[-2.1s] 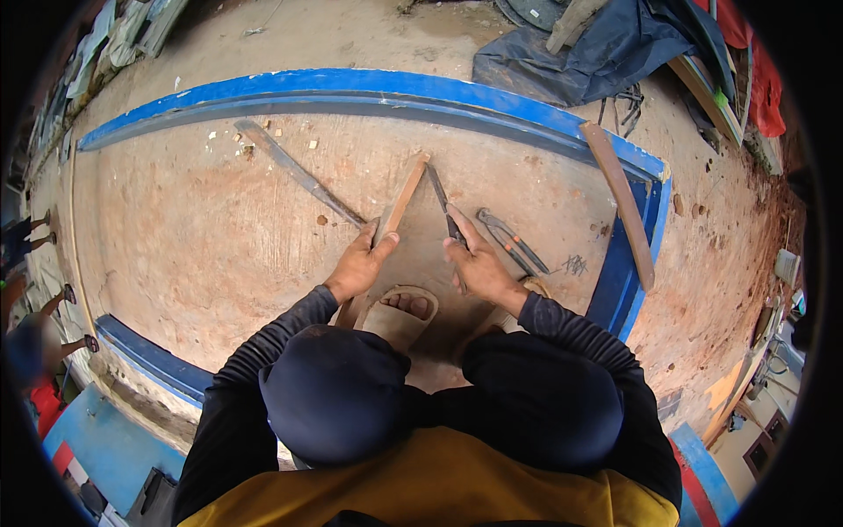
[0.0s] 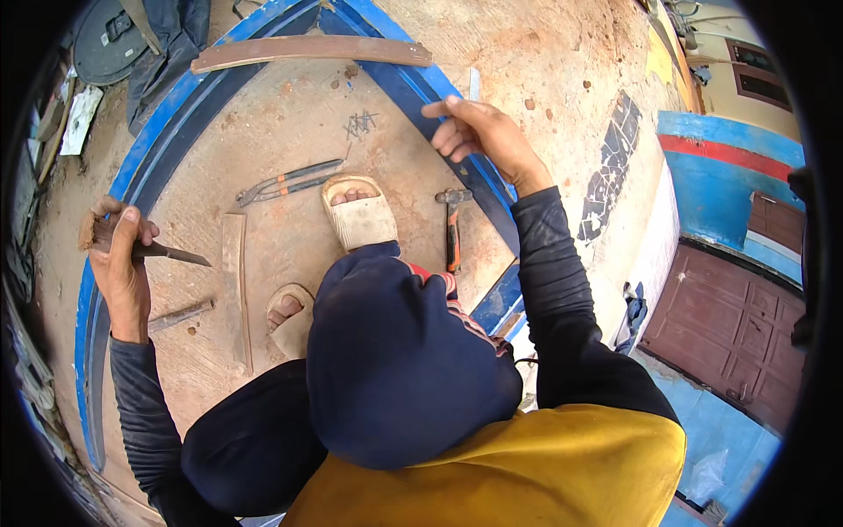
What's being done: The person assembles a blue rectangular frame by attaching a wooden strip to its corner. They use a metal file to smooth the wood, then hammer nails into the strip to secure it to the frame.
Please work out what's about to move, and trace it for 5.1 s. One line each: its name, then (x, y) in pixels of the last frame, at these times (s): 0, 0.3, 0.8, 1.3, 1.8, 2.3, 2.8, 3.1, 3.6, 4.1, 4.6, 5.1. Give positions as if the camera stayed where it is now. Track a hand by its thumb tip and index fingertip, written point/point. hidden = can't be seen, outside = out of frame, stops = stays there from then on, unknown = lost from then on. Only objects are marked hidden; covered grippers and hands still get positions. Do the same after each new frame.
wooden-handled chisel: (138, 248) (165, 227) (183, 218) (187, 220) (187, 222) (205, 214) (210, 209) (212, 206) (210, 204) (213, 206) (218, 204) (196, 218)
hammer with orange and black handle: (453, 227) (457, 224) (440, 202) (378, 191) (367, 191) (297, 169) (219, 208) (76, 114) (195, 215) (206, 203) (78, 123) (306, 146)
left hand: (130, 206)/(127, 206) (155, 187)/(162, 201) (187, 198)/(181, 189) (201, 211)/(192, 202) (203, 211)/(190, 203) (229, 204)/(222, 200) (229, 200)/(219, 196) (233, 204)/(220, 182) (227, 201)/(213, 180) (226, 201)/(213, 189) (233, 205)/(224, 196) (211, 217)/(201, 202)
right hand: (449, 98)/(428, 117) (443, 240)/(461, 232) (436, 208)/(436, 204) (385, 202)/(386, 207) (372, 198)/(373, 200) (315, 183)/(321, 179) (233, 218)/(256, 183) (201, 201)/(212, 170) (200, 222)/(224, 183) (210, 222)/(249, 187) (133, 199)/(180, 157) (311, 167)/(325, 140)

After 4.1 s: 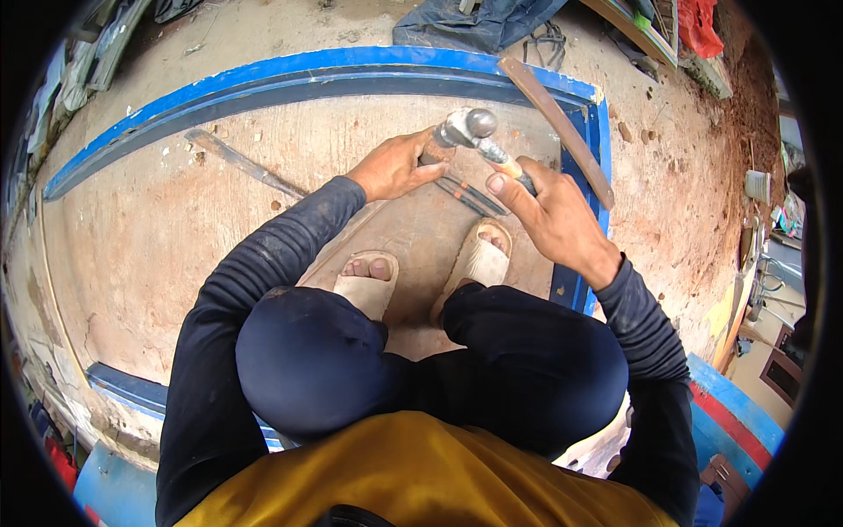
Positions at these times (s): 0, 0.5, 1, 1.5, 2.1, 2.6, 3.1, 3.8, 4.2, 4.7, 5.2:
wooden-handled chisel: (429, 153) (426, 154) (405, 145) (462, 166) (478, 159) (448, 130) (405, 137) (413, 157) (430, 156) (433, 157) (421, 148)
hammer with orange and black handle: (506, 165) (631, 94) (502, 183) (501, 190) (499, 201) (492, 198) (487, 195) (513, 170) (648, 129) (753, 176) (733, 190)
left hand: (447, 162)/(439, 142) (441, 169)/(432, 154) (425, 159)/(417, 139) (405, 199)/(391, 154) (361, 228)/(353, 189) (471, 143)/(454, 116) (426, 156)/(420, 143) (432, 174)/(423, 158) (442, 173)/(436, 155) (436, 174)/(434, 156) (425, 172)/(423, 155)
right hand: (487, 175)/(505, 181) (600, 155)/(554, 138) (494, 200)/(512, 191) (463, 167)/(466, 162) (471, 155)/(473, 163) (422, 146)/(439, 128) (488, 209)/(504, 199) (505, 195)/(501, 186) (619, 173)/(593, 138) (742, 220)/(674, 158) (744, 241)/(660, 143)

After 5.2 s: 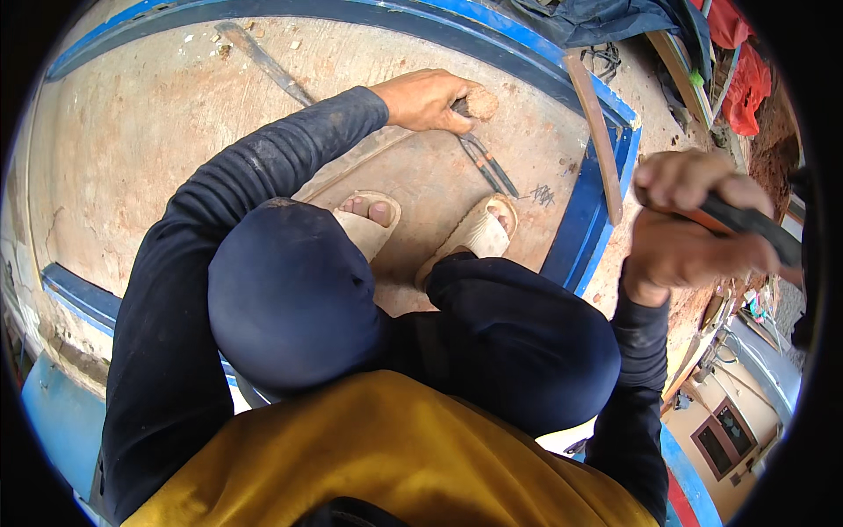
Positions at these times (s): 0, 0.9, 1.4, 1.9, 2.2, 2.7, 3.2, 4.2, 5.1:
pale wooden strip with a brown back: (349, 161) (349, 161) (349, 161) (347, 151) (349, 141) (354, 136) (326, 124) (334, 77) (285, 81)
wooden-handled chisel: (466, 105) (459, 102) (438, 92) (465, 180) (491, 163) (461, 192) (461, 183) stops
hammer with orange and black handle: (764, 235) (669, 149) (518, 158) (509, 159) stops
metal pincers with orange-banded grips: (485, 162) (485, 162) (485, 162) (485, 162) (485, 162) (485, 162) (483, 159) (518, 151) (496, 142)
left hand: (468, 128)/(468, 112) (460, 127)/(455, 110) (444, 113)/(445, 84) (373, 166)/(375, 123) (374, 148)/(373, 127) (371, 136)/(366, 114) (357, 131)/(371, 88) (348, 95)/(361, 47) (332, 88)/(377, 44)
right hand: (764, 274)/(725, 178) (572, 115)/(575, 106) (512, 157)/(531, 150) (457, 169)/(438, 183) (483, 175)/(476, 166) (461, 207)/(465, 192) (498, 180)/(514, 165) (510, 165)/(496, 127) (491, 168)/(468, 102)

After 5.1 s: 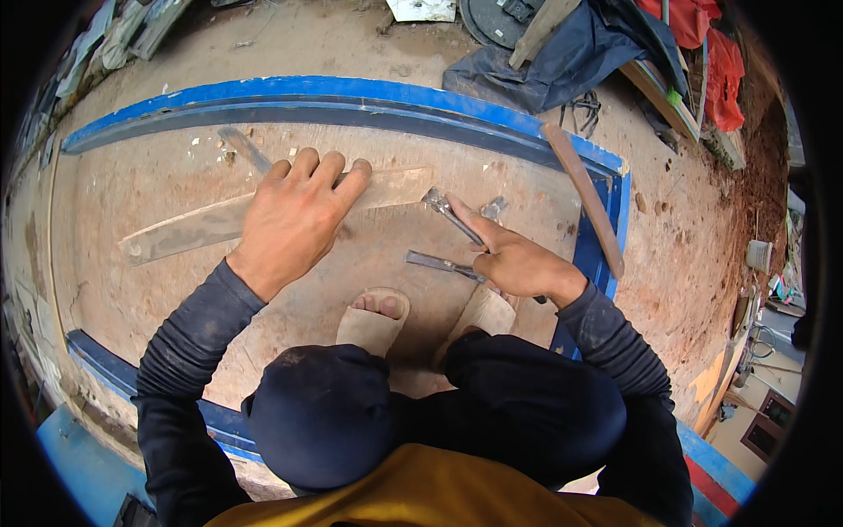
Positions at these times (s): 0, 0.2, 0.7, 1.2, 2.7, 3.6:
pale wooden strip with a brown back: (283, 211) (293, 211) (328, 248) (327, 240) (322, 128) (241, 178)
metal pincers with orange-banded grips: (481, 240) (474, 236) (458, 270) (484, 225) (512, 155) (489, 217)
broken wood splinter: hidden hidden hidden (440, 154) (547, 78) (547, 78)
left hand: (326, 210)/(358, 167) (334, 216)/(351, 174) (337, 266)/(342, 231) (317, 214)/(350, 248) (398, 143)/(360, 86) (330, 184)/(303, 144)
right hand: (481, 261)/(453, 200) (471, 251)/(466, 213) (450, 286)/(458, 266) (463, 220)/(462, 226) (515, 174)/(493, 102) (469, 221)/(482, 211)

